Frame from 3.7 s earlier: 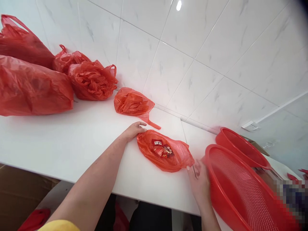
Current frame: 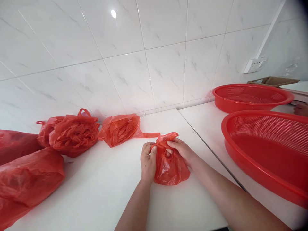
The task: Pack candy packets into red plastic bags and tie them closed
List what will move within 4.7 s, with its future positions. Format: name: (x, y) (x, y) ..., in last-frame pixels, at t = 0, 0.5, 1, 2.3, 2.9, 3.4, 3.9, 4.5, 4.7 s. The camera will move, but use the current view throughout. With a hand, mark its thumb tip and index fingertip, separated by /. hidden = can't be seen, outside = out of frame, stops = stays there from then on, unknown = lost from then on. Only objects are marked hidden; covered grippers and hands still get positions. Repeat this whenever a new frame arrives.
red plastic bag of candy: (169, 164) (169, 165) (171, 163) (172, 151) (165, 156) (113, 192) hidden outside outside
left hand: (155, 147)/(159, 148) (154, 146)/(155, 153) (161, 149)/(163, 153) (169, 159)/(154, 138) (159, 152)/(161, 150) (110, 182)/(112, 185) unknown
right hand: (168, 141)/(167, 146) (167, 150)/(162, 139) (171, 143)/(166, 138) (183, 132)/(183, 129) (167, 143)/(167, 140) unknown

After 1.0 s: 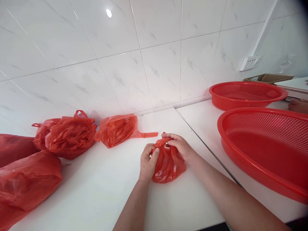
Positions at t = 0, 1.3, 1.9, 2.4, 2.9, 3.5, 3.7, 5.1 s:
red plastic bag of candy: (168, 162) (169, 151) (162, 155) (110, 193) hidden outside outside hidden
left hand: (158, 149)/(160, 153) (166, 158)/(151, 138) (156, 152)/(159, 150) (107, 183)/(110, 186) unknown
right hand: (168, 142)/(163, 137) (180, 131)/(180, 128) (164, 142)/(164, 139) unknown

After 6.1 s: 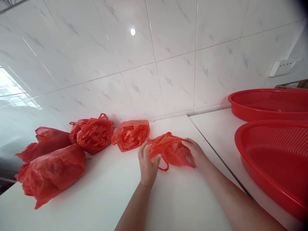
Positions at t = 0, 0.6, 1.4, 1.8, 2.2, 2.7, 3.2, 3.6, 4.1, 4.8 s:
empty red plastic bag: (170, 150) (170, 151) (170, 146) (164, 153) (180, 164) (171, 160) (169, 165) (168, 163) (174, 166) (167, 164)
left hand: (159, 154)/(151, 145) (154, 155)/(152, 157) (149, 151)/(147, 157) (146, 150)/(146, 155) (154, 154)/(154, 160) (139, 147)/(139, 150) (164, 162)/(170, 151) (154, 170)/(162, 154) (170, 187)/(179, 173) (154, 176)/(158, 167)
right hand: (182, 142)/(184, 144) (182, 153)/(180, 147) (190, 146)/(190, 142) (182, 146)/(181, 135) unknown

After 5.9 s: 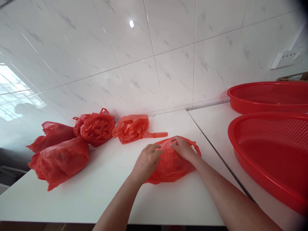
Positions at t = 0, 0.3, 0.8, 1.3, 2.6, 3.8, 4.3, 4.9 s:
left hand: (155, 158)/(164, 155) (149, 147)/(149, 148) (147, 142)/(146, 144) (143, 142)/(143, 146) (144, 146)/(144, 141) (149, 161)/(137, 154) (140, 168)/(130, 156) (147, 163)/(137, 150)
right hand: (171, 143)/(172, 142) (170, 146)/(170, 145) (166, 145)/(165, 147) (164, 148)/(164, 150) (165, 147)/(165, 151) (157, 164)/(157, 151) (168, 163)/(165, 164) (156, 162)/(150, 161)

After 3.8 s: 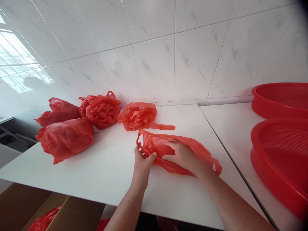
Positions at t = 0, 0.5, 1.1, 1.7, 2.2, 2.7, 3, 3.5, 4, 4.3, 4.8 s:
empty red plastic bag: (176, 154) (174, 157) (176, 158) (179, 159) (169, 142) (172, 158) (172, 150) (173, 151) (174, 153) (171, 157) (168, 151)
left hand: (154, 152)/(142, 143) (144, 159)/(135, 144) (152, 154)/(142, 139) (168, 160)/(177, 159) (176, 161)/(177, 157) (178, 184)/(182, 177) (162, 151)/(168, 133) (162, 149)/(170, 144) unknown
right hand: (163, 157)/(163, 143) (174, 157)/(171, 158) (163, 155)/(156, 153) (166, 163)/(164, 166) (178, 140)/(175, 138) (179, 149)/(182, 153) (178, 157)/(178, 154) (179, 153)/(178, 147) (184, 149)/(179, 142) (182, 153)/(176, 150) (184, 153)/(178, 143)

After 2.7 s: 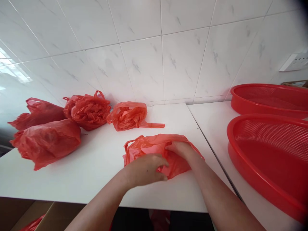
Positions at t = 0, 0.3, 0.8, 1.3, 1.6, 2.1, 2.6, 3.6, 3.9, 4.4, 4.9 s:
empty red plastic bag: (161, 154) (161, 147) (162, 148) (163, 150) (160, 153) (158, 148) (159, 146) (165, 146) (159, 151) (154, 139) (155, 140)
left hand: (165, 177)/(169, 170) (152, 149)/(157, 131) (152, 146)/(159, 141) unknown
right hand: (167, 146)/(171, 148) (167, 153)/(167, 150) (168, 149)/(167, 143) (172, 145)/(168, 139) (171, 148)/(165, 146) (172, 149)/(167, 140) (172, 149)/(164, 140) (151, 149)/(147, 146) (151, 155)/(147, 150) (168, 135)/(163, 134) (161, 145)/(163, 148)

